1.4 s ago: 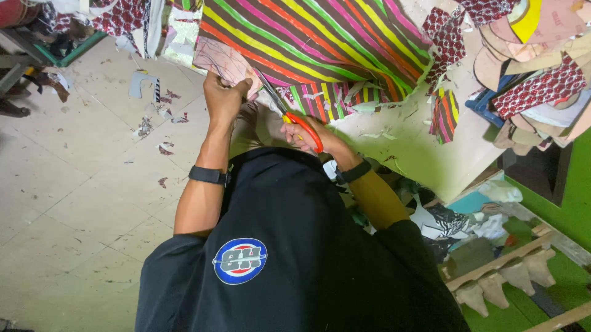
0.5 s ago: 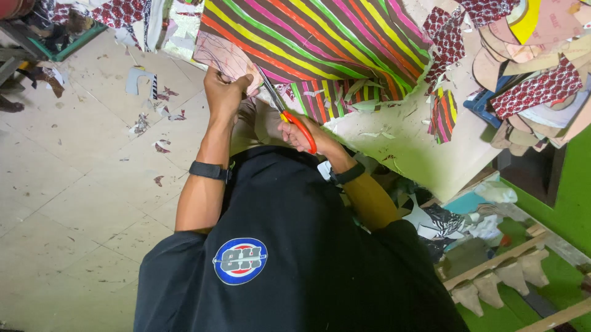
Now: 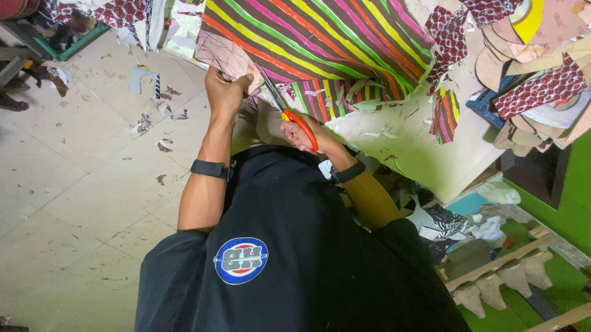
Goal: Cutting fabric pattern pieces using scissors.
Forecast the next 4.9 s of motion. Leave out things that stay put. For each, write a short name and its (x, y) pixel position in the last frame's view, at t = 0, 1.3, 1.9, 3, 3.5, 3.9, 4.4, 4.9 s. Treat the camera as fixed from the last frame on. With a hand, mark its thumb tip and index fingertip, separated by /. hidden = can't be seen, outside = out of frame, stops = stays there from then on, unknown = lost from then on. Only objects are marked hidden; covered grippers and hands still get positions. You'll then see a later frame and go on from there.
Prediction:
scissors with orange and yellow handles: (285, 112) (287, 112) (288, 116) (353, 121) (392, 128) (416, 152) (442, 159) (417, 152)
pink paper pattern template: (228, 58) (229, 58) (229, 62) (220, 59) (214, 56) (213, 56) (221, 62) (232, 64)
large multicolored striped fabric: (316, 39) (316, 41) (314, 42) (300, 55) (279, 41) (305, 59) (292, 43) (300, 23)
left hand: (251, 76)/(236, 56) (252, 76)/(238, 57) (250, 78)/(236, 56) (241, 79)/(227, 56) (236, 77)/(222, 52) (234, 77)/(222, 52) (240, 83)/(226, 61) (252, 87)/(238, 63)
right hand: (284, 123)/(284, 130) (283, 124)/(290, 130) (283, 130)/(290, 121) (339, 136)/(356, 126) (379, 140)/(375, 123) (386, 170)/(400, 134) (423, 176)/(428, 133) (409, 157)/(402, 144)

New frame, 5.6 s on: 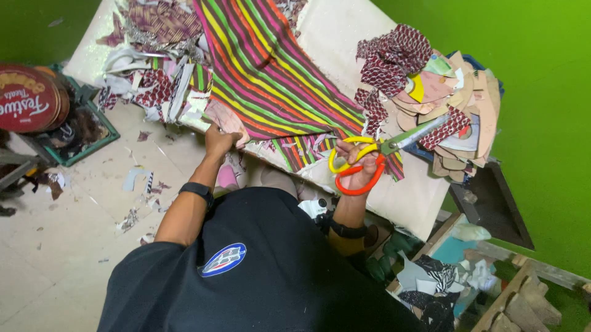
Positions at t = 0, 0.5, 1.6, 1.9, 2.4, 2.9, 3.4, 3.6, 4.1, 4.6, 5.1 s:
scissors with orange and yellow handles: (377, 149) (382, 160) (303, 152) (294, 154) (287, 171) (281, 163) (274, 156) stops
large multicolored striped fabric: (272, 78) (271, 79) (269, 68) (286, 90) (291, 103) stops
right hand: (367, 163)/(363, 143) (375, 170)/(366, 154) (299, 167)/(301, 160) (296, 163)/(292, 163) (289, 178)/(284, 177) (282, 168)/(277, 171) (275, 161)/(272, 166) stops

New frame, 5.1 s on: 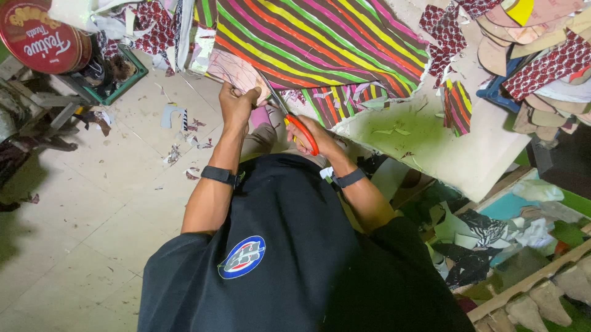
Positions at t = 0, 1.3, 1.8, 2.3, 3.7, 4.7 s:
scissors with orange and yellow handles: (288, 115) (287, 115) (288, 112) (288, 112) (286, 96) (283, 87)
large multicolored striped fabric: (312, 45) (310, 46) (311, 46) (311, 47) (303, 36) (298, 29)
right hand: (289, 125)/(288, 130) (285, 124)/(293, 131) (292, 120)/(287, 126) (293, 119)/(287, 126) (291, 107)/(292, 112) (285, 95)/(288, 103)

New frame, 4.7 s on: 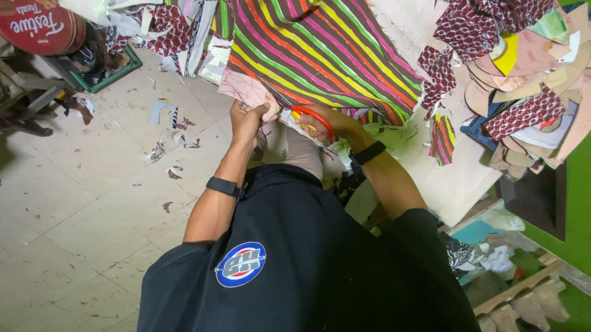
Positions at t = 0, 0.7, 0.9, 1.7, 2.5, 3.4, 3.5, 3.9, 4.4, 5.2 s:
scissors with orange and yellow handles: (295, 109) (293, 106) (295, 105) (292, 103) (289, 103) (287, 100) (286, 101) (287, 99) (286, 97) (284, 94)
large multicolored striped fabric: (316, 55) (314, 51) (316, 51) (316, 51) (313, 52) (308, 49) (306, 49) (307, 46) stops
left hand: (267, 106)/(257, 89) (267, 105)/(258, 90) (267, 106)/(258, 89) (269, 107)/(261, 94) (255, 93)/(252, 83) (248, 96)/(246, 86) stops
right hand: (298, 117)/(298, 124) (297, 116)/(295, 120) (298, 115)/(300, 120) (295, 113)/(296, 117) (291, 114)/(293, 114) (288, 109)/(293, 115) (288, 110)/(294, 116) (292, 107)/(293, 113) (294, 109)/(297, 112) (296, 104)/(288, 103)

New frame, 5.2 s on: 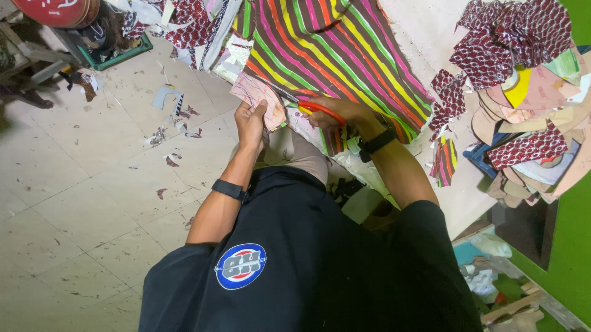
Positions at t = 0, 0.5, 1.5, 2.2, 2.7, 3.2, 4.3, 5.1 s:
scissors with orange and yellow handles: (301, 104) (298, 102) (294, 97) (292, 96) (290, 95) (287, 93) (283, 91) (282, 89)
right hand: (312, 116)/(302, 113) (306, 116)/(303, 107) (308, 112)/(296, 100) (304, 110)/(297, 104) (301, 108)/(299, 104) (296, 106)/(293, 103) (291, 104)/(295, 103) (288, 101)/(289, 100)

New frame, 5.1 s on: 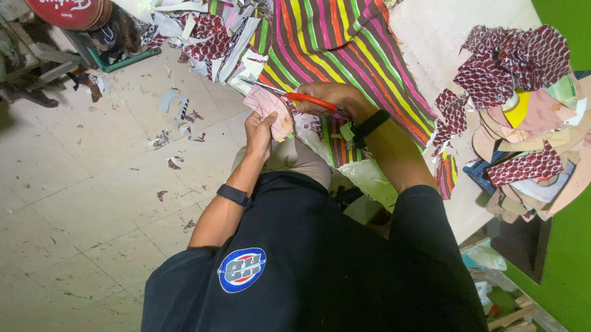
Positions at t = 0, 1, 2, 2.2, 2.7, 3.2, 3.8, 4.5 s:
scissors with orange and yellow handles: (289, 95) (312, 86) (414, 192) (428, 224) (442, 233) (459, 200) (474, 219) (463, 176)
pink paper pattern template: (270, 108) (272, 105) (365, 174) (376, 197) (410, 190) (421, 159) (453, 179) (445, 172)
small striped fabric piece: hidden (286, 85) (393, 178) (407, 210) (439, 232) (461, 198) (505, 228) (505, 228)
left hand: (275, 113)/(276, 103) (276, 111)/(274, 97) (365, 182)/(375, 161) (377, 205)/(390, 189) (407, 197)/(421, 186) (417, 162)/(429, 155) (453, 183)/(462, 177) (447, 177)/(442, 181)
right hand: (294, 107)/(295, 106) (313, 110)/(311, 95) (388, 196)/(402, 189) (401, 221)/(412, 217) (423, 232)/(438, 240) (447, 204)/(461, 210) (462, 224)/(473, 223) (445, 185)/(463, 182)

